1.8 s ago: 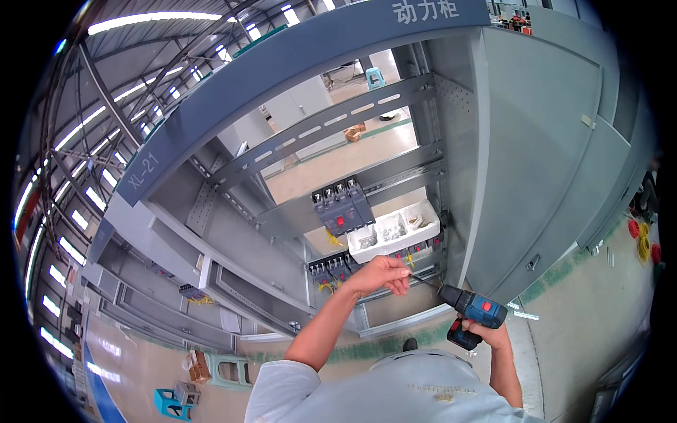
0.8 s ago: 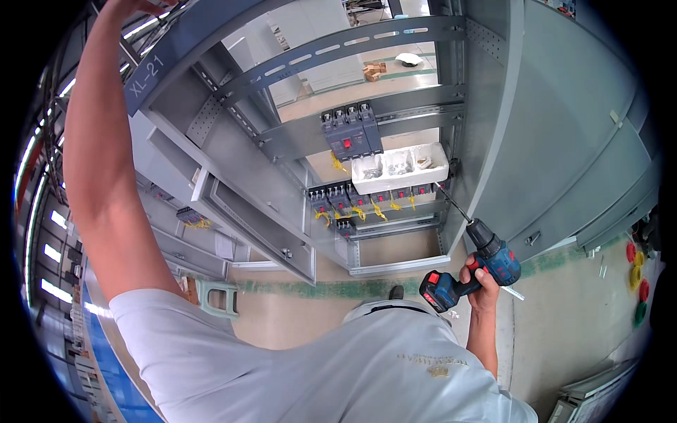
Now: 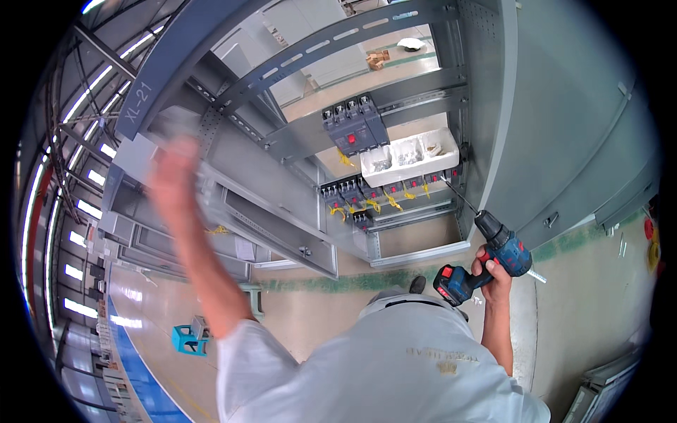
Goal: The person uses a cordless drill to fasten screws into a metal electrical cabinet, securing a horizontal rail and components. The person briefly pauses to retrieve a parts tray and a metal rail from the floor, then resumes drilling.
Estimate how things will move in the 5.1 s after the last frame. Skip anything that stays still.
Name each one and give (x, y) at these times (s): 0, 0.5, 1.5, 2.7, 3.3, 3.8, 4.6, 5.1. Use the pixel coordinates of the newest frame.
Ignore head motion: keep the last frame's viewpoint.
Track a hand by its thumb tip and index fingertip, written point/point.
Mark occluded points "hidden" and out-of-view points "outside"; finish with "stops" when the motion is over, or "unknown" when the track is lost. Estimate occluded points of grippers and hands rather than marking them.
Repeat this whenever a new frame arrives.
blue and black cordless drill: (506, 251) (465, 242) (348, 204) (335, 195) (322, 200) (321, 200) stops
short slotted metal rail: (190, 159) (299, 166) (299, 147) stops
left hand: (186, 142)/(195, 142) (291, 170)/(297, 171) (293, 148)/(297, 153) stops
right hand: (489, 263)/(484, 249) (449, 257)/(447, 242) (335, 214)/(338, 204) (326, 201)/(336, 178) (322, 204)/(330, 179) (320, 204)/(326, 185) stops

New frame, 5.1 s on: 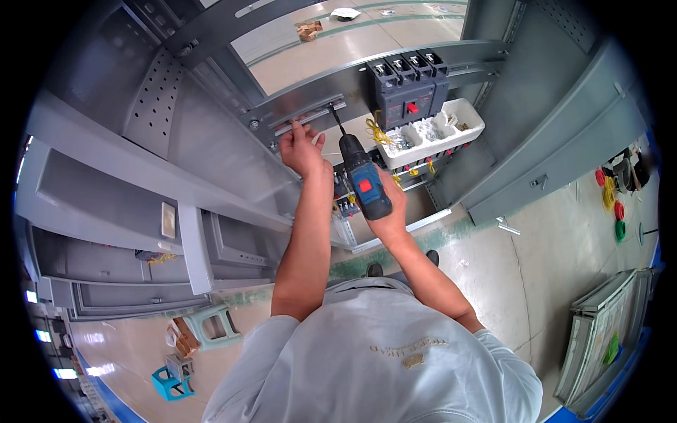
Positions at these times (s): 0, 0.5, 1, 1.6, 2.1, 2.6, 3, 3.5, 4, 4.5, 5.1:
blue and black cordless drill: (365, 183) (362, 187) (366, 191) (500, 251) (522, 223) (520, 213) (517, 210) (493, 204) (420, 186) (385, 177) (383, 178)
left hand: (296, 123)/(299, 129) (295, 123)/(298, 130) (293, 123)/(298, 129) (440, 140)/(438, 138) (427, 136)/(425, 134) (430, 134)/(431, 133) (439, 131)/(439, 130) (406, 150)/(410, 152) (308, 142)/(314, 145) (298, 125)/(305, 130) unknown
right hand: (361, 192)/(372, 164) (363, 191)/(371, 161) (370, 203)/(381, 167) (486, 254)/(491, 250) (512, 229)/(515, 222) (510, 222)/(513, 216) (507, 221)/(509, 211) (483, 222)/(480, 210) (404, 207)/(410, 186) (369, 190)/(387, 154) (369, 189)/(387, 154)

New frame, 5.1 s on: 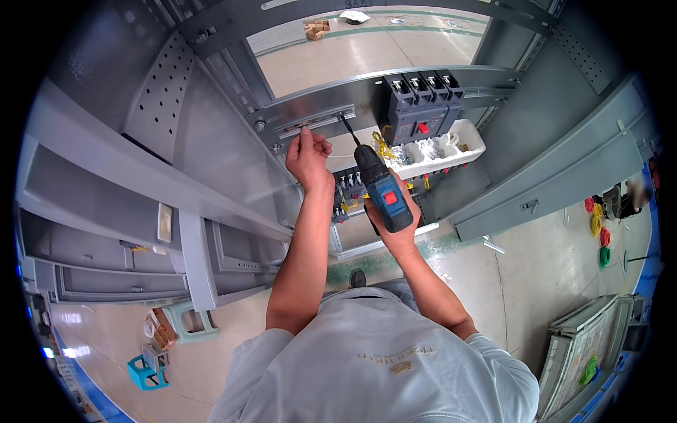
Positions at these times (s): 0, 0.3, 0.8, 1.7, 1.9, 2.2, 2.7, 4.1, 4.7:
blue and black cordless drill: (385, 194) (385, 194) (384, 194) (381, 193) (376, 195) (375, 197) stops
right hand: (369, 203)/(391, 170) (369, 202)/(391, 170) (368, 204)/(390, 172) (368, 203)/(391, 170) (365, 203)/(388, 171) (363, 205)/(387, 171) (366, 206)/(381, 179) (368, 205)/(381, 175) (365, 207)/(385, 171)

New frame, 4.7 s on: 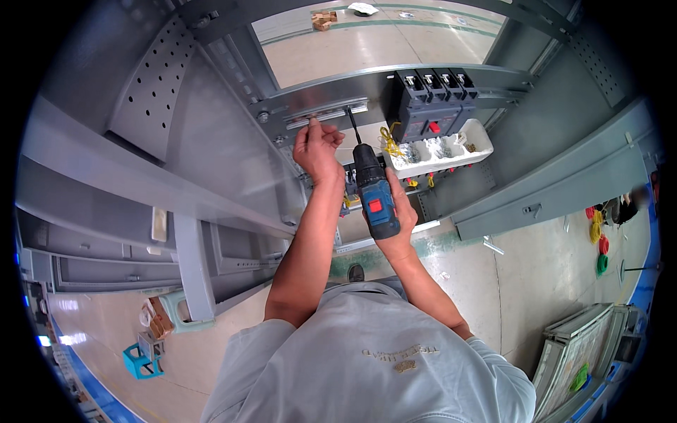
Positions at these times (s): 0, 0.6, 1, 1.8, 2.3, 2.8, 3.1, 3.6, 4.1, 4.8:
blue and black cordless drill: (376, 198) (378, 197) (378, 196) (386, 202) (396, 224) (388, 219) (361, 209) (355, 207) (344, 210) (343, 209)
left hand: (312, 118)/(320, 126) (313, 120)/(321, 127) (313, 119)/(321, 127) (319, 126)/(324, 130) (315, 138)/(324, 136) (313, 135)/(324, 131) (309, 125)/(319, 120) stops
right hand: (369, 205)/(392, 169) (370, 206)/(395, 168) (371, 207)/(387, 178) (378, 209)/(393, 181) (378, 236)/(385, 220) (368, 234)/(372, 217) (358, 216)/(366, 184) (358, 207)/(362, 178) (349, 211)/(355, 180) (347, 210)/(355, 179)

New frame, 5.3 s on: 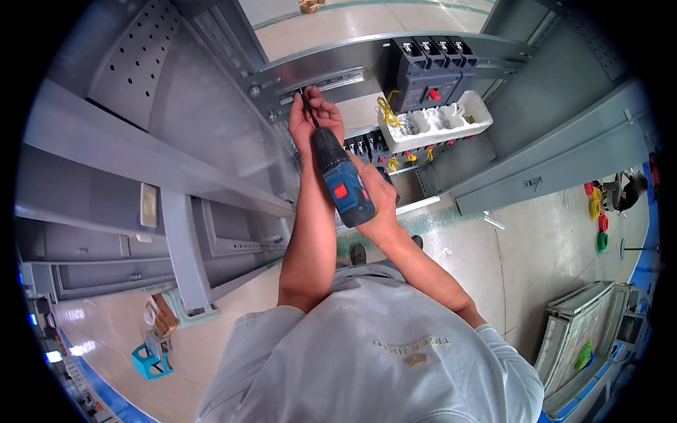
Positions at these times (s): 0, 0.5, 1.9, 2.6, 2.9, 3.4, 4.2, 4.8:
blue and black cordless drill: (342, 183) (384, 183) (394, 165) (393, 164) (387, 164) (384, 165) (385, 183) (366, 181)
right hand: (345, 187)/(352, 152) (363, 196)/(372, 176) (372, 177)/(385, 158) (371, 177)/(387, 150) (368, 173)/(397, 137) (365, 177)/(396, 137) (368, 191)/(392, 151) (356, 193)/(374, 148)

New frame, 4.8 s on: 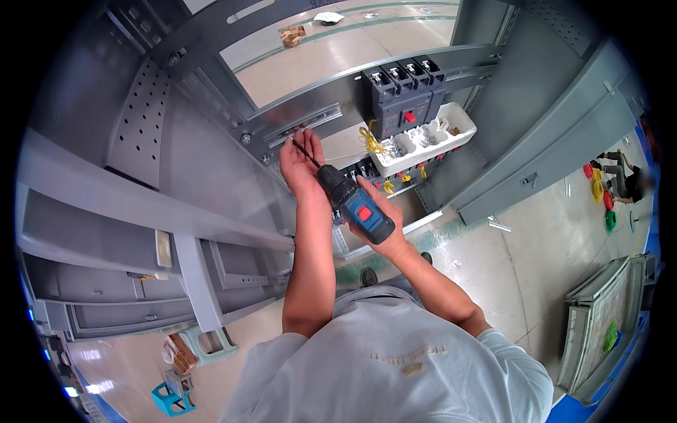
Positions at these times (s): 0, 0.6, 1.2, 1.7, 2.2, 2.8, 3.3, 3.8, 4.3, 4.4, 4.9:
blue and black cordless drill: (360, 208) (357, 206) (350, 209) (348, 209) (348, 210) (349, 211) (346, 212) (347, 211) (342, 212) stops
right hand: (352, 220)/(362, 177) (348, 220)/(359, 176) (346, 218)/(356, 176) (351, 211)/(354, 175) (350, 212)/(354, 177) (347, 213)/(353, 179) (349, 214)/(352, 178) (348, 213)/(352, 178) (340, 218)/(351, 179) (340, 219)/(347, 183) (340, 219)/(343, 186)

